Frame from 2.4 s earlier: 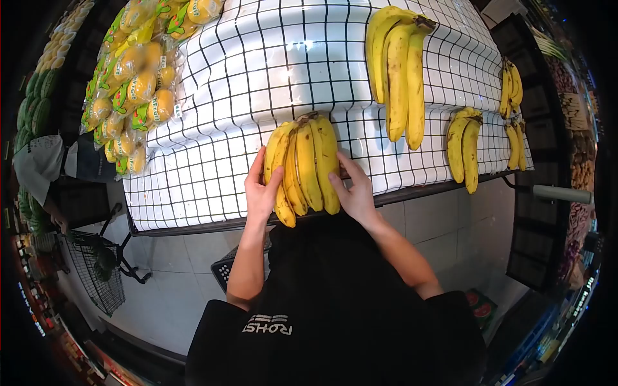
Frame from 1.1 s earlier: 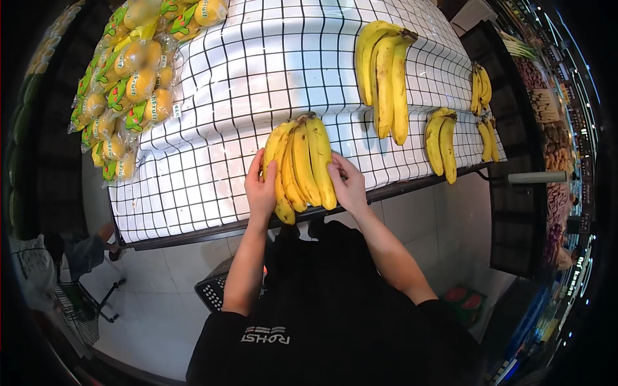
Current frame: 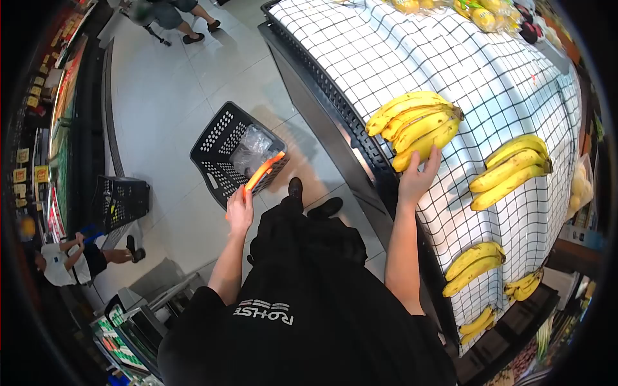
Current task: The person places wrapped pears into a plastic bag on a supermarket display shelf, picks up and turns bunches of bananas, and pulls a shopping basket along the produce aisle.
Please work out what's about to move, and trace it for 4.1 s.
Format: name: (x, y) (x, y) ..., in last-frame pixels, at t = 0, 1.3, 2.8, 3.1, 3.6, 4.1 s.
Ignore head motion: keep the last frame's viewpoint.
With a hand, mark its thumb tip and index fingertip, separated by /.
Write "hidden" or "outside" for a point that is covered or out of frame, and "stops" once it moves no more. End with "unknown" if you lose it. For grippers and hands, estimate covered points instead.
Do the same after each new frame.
black shopping basket with orange handle: (238, 156) (221, 162) (214, 83) (211, 70) (208, 51) (213, 38)
left hand: (249, 191)/(244, 187) (227, 207)/(229, 210) (195, 113)/(194, 118) (191, 96)/(190, 102) (183, 69)/(183, 75) (184, 54)/(182, 59)
right hand: (417, 152)/(434, 146) (239, 194)/(244, 193) (208, 104)/(216, 111) (205, 91)/(211, 96) (197, 70)/(202, 74) (191, 53)/(194, 60)

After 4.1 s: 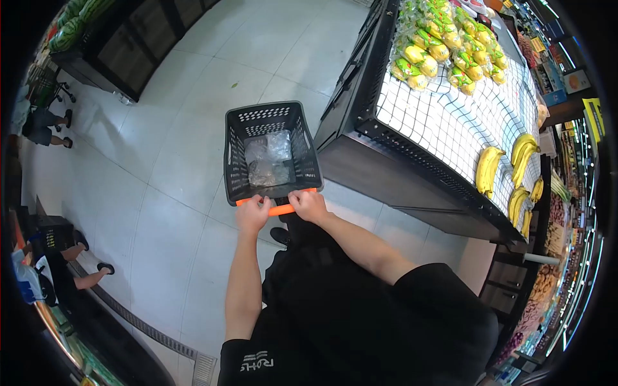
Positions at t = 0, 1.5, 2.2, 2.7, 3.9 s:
black shopping basket with orange handle: (271, 154) (285, 48) (297, 23) (318, 13) outside
left hand: (267, 198)/(262, 203) (263, 74)/(257, 79) (274, 36)/(269, 40) (291, 19)/(287, 22) (321, 3)/(313, 7)
right hand: (290, 195)/(294, 199) (282, 73)/(283, 79) (289, 43)/(291, 50) (305, 26)/(305, 32) (333, 8)/(334, 12)

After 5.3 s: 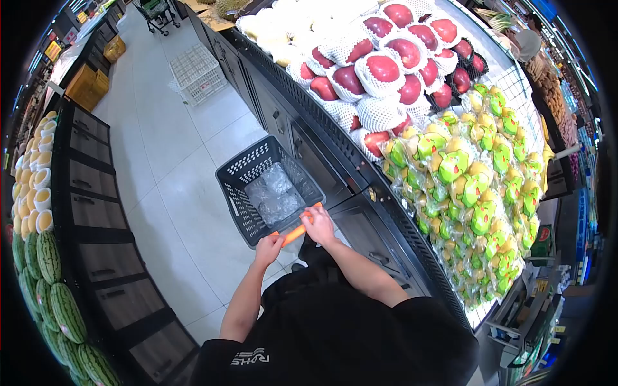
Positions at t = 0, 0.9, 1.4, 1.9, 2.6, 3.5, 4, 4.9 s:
black shopping basket with orange handle: (269, 191) (256, 169) (246, 169) (243, 171) (243, 176) (257, 193) (271, 207) (259, 192)
left hand: (284, 236)/(281, 244) (269, 212)/(268, 221) (275, 213)/(266, 219) (275, 216)/(269, 220) (265, 238)/(265, 229) (280, 255)/(276, 250) (283, 269)/(281, 258) (211, 220)/(212, 218)
right hand: (303, 215)/(308, 209) (289, 190)/(291, 188) (288, 187)/(304, 176) (290, 187)/(308, 183) (294, 198)/(305, 197) (303, 218)/(310, 219) (313, 229)/(318, 230) (316, 237)/(321, 240)

